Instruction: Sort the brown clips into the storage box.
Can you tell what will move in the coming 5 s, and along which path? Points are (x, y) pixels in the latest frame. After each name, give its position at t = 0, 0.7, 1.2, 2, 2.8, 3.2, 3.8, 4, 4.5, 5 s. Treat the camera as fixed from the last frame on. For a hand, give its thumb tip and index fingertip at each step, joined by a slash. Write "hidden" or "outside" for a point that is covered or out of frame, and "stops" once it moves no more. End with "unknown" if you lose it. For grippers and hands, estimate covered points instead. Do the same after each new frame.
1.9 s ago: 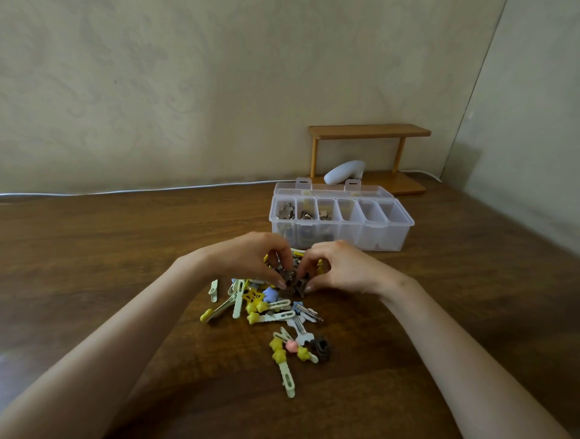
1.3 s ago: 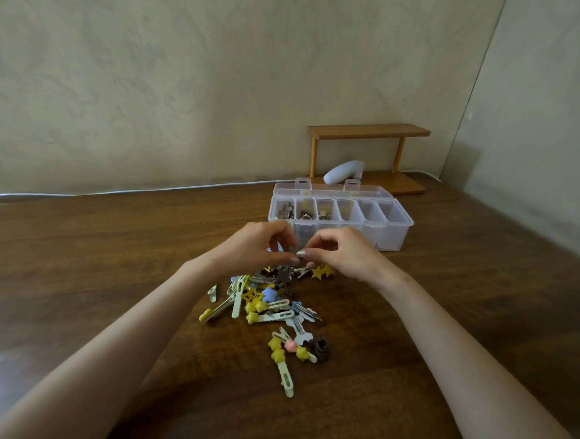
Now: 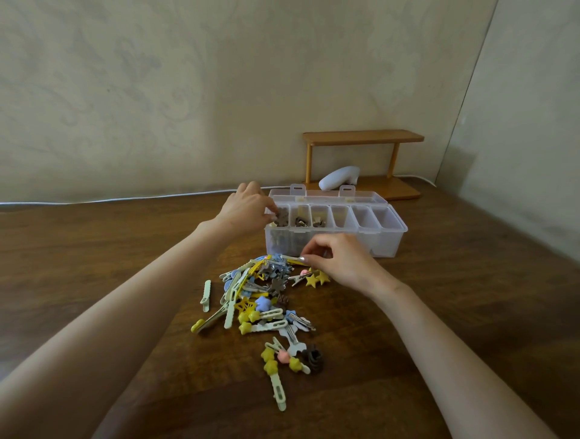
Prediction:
brown star hair clip: (278, 285) (278, 285) (278, 285) (278, 285) (278, 285) (280, 285) (292, 250) (276, 217) stops
left hand: (278, 213)/(277, 205) (262, 204)/(275, 203) (267, 211)/(286, 209) (263, 212)/(282, 208) (282, 220)/(277, 213) (271, 224)/(267, 205) (292, 250)/(286, 246) (273, 213)/(270, 217) (274, 209)/(273, 203) (277, 207)/(274, 200)
right hand: (300, 256)/(298, 254) (299, 258)/(298, 256) (300, 258)/(298, 257) (301, 258)/(298, 258) (301, 263)/(298, 260) (277, 293)/(269, 279) (289, 263)/(287, 240) (293, 254)/(289, 234) (293, 256)/(289, 252) (294, 256)/(289, 255)

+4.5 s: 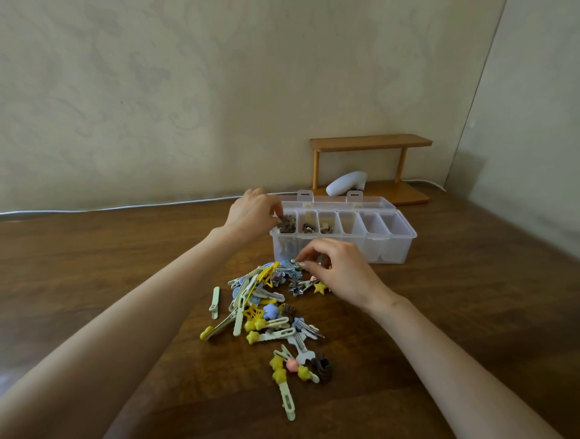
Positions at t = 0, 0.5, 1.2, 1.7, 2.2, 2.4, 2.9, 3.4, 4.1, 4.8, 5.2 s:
small dark brown clip: hidden hidden hidden (280, 283) (281, 283) (296, 260) (345, 229) hidden hidden hidden hidden
small brown claw clip: (287, 310) (287, 310) (287, 310) (287, 310) (287, 310) (287, 310) (287, 310) (287, 310) (288, 304) (308, 242) hidden
left hand: (282, 216)/(281, 209) (285, 214)/(281, 206) (286, 220)/(288, 215) (280, 223)/(285, 223) (275, 212)/(277, 201) (273, 213)/(273, 203) (283, 228)/(287, 226) (303, 272)/(302, 266) (295, 306)/(295, 299) (307, 249)/(306, 241) (323, 293)/(322, 289)
right hand: (301, 263)/(297, 259) (301, 263)/(296, 262) (302, 262)/(297, 262) (299, 265)/(292, 258) (279, 283)/(281, 274) (294, 262)/(296, 259) (346, 222)/(345, 217) (336, 224)/(332, 212) (329, 238)/(320, 234) (312, 246)/(315, 233) (335, 226)/(338, 207)

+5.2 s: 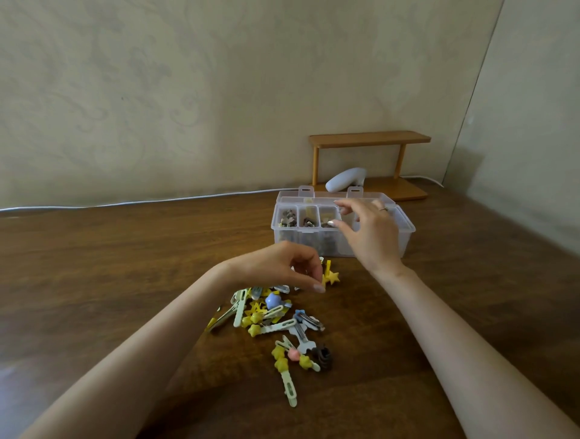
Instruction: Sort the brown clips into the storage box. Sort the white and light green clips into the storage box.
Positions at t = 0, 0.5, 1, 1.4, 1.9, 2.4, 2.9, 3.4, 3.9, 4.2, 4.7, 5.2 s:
clear plastic storage box: (343, 226) (343, 226) (343, 226) (343, 226) (343, 226) (343, 226) (343, 226) (343, 226) (343, 226) (343, 226) (343, 227) (320, 232)
dark brown claw clip: (322, 358) (322, 358) (327, 331) (319, 264) (325, 273) (329, 222) stops
light green clip with yellow ornament: (220, 318) (220, 318) (220, 318) (220, 318) (220, 318) (220, 318) (220, 318) (220, 318) (220, 318) (220, 318) (220, 318) (228, 327)
left hand: (324, 286)/(323, 281) (317, 339)/(332, 322) (332, 337)/(334, 322) (318, 259)/(323, 260) (304, 248)/(319, 258) (272, 251)/(278, 246) (244, 250)/(250, 242) (243, 270)/(226, 262) (278, 289)/(271, 264) (275, 263)/(276, 250) (295, 269)/(306, 263) (235, 343)/(238, 303)
right hand: (334, 220)/(338, 202) (347, 218)/(341, 213) (319, 229)/(311, 229) (332, 278)/(315, 254) (325, 280)/(324, 267) (335, 210)/(336, 195) (322, 256)/(313, 251) (291, 288)/(283, 275) (313, 267)/(303, 256) (342, 233)/(336, 227) (347, 241)/(339, 222) (322, 247)/(311, 232)

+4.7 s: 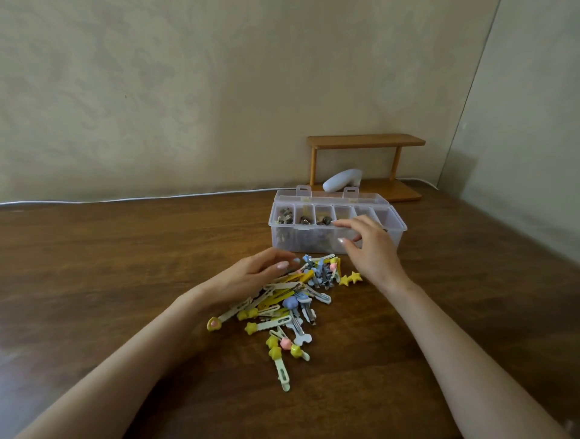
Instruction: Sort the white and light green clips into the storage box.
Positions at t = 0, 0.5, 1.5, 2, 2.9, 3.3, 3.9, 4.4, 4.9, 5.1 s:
clear plastic storage box: (337, 224) (314, 228) stops
light green clip with yellow ornament: (227, 316) (225, 317) (253, 253) (309, 222) (320, 246) (320, 246) (320, 246) (320, 246) hidden hidden
long light green hair clip: hidden (280, 287) (294, 290) (332, 221) (349, 220) (354, 215) (338, 216) (318, 241) hidden hidden
left hand: (290, 264)/(301, 258) (231, 333)/(235, 296) (249, 259)/(265, 237) (309, 209)/(308, 203) (272, 220)/(275, 217) (272, 229)/(271, 220) (270, 232)/(269, 228) (274, 232)/(269, 225) (280, 235)/(278, 227) (285, 243)/(283, 236)
right hand: (341, 238)/(334, 220) (317, 244)/(306, 228) (292, 292)/(288, 284) (340, 227)/(337, 221) (360, 217)/(356, 209) (370, 215)/(365, 204) (345, 219)/(341, 207) (366, 215)/(359, 204) (309, 271)/(301, 261) (299, 270)/(295, 265)

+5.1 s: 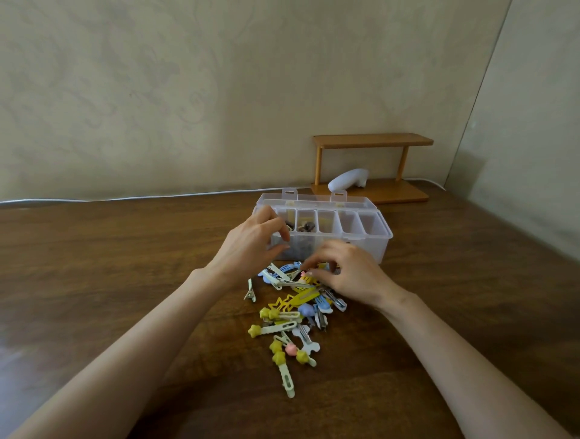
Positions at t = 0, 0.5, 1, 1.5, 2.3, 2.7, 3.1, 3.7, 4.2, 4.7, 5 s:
pale green hair clip: (300, 283) (329, 225) (328, 241) hidden hidden hidden hidden hidden hidden hidden hidden
light green clip with blue flowers: (271, 279) (268, 281) (272, 272) (288, 257) (343, 218) (341, 222) (338, 225) hidden hidden hidden hidden
plain light green hair clip: (250, 291) (250, 291) (250, 291) (250, 291) (250, 291) (262, 287) (273, 276) (305, 251) (312, 240) (334, 220) (334, 222)
slotted light green hair clip: (279, 272) (279, 272) (279, 272) (279, 272) (279, 272) (279, 272) (279, 272) (279, 272) (279, 272) (279, 272) (303, 268)
left hand: (290, 245)/(289, 237) (279, 288)/(279, 271) (271, 272)/(277, 268) (275, 241)/(281, 240) (261, 266)/(272, 264) (261, 287)/(265, 280) (268, 276)/(269, 270) (292, 248)/(297, 249) (297, 237)/(302, 235) (297, 268)/(289, 265) (294, 267)/(288, 267)
right hand: (305, 272)/(300, 267) (343, 230)/(343, 232) (333, 227)/(327, 215) (300, 265)/(294, 255) (351, 222)/(350, 216) (347, 222)/(347, 217) (345, 221)/(346, 204) (308, 248)/(305, 234) (316, 242)/(314, 237) (338, 222)/(339, 213) (337, 222)/(337, 212)

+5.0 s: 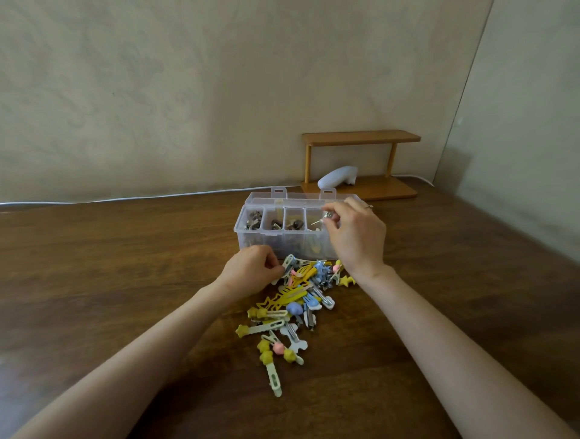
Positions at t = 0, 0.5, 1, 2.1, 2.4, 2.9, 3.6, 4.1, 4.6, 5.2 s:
slotted light green hair clip: (285, 266) (285, 246) (289, 230) (322, 218) (313, 238) hidden hidden hidden hidden hidden
whitish green hair clip: hidden hidden hidden (305, 261) (305, 261) (305, 261) (307, 262) (310, 257) (308, 227) (318, 222)
left hand: (283, 265)/(277, 266) (284, 248)/(281, 250) (273, 232)/(283, 231) (280, 267)/(274, 252) (276, 265)/(272, 260) (296, 253)/(295, 244) (301, 251)/(294, 245) (300, 247)/(296, 244) (292, 225)/(294, 229) (284, 228)/(273, 219)
right hand: (325, 219)/(325, 209) (304, 219)/(298, 213) (304, 234)/(296, 220) (326, 216)/(333, 218) (318, 217)/(321, 212) (315, 224)/(313, 222) (318, 222)/(314, 223) (321, 222)/(315, 222) (317, 231)/(314, 224) (320, 213)/(320, 207)

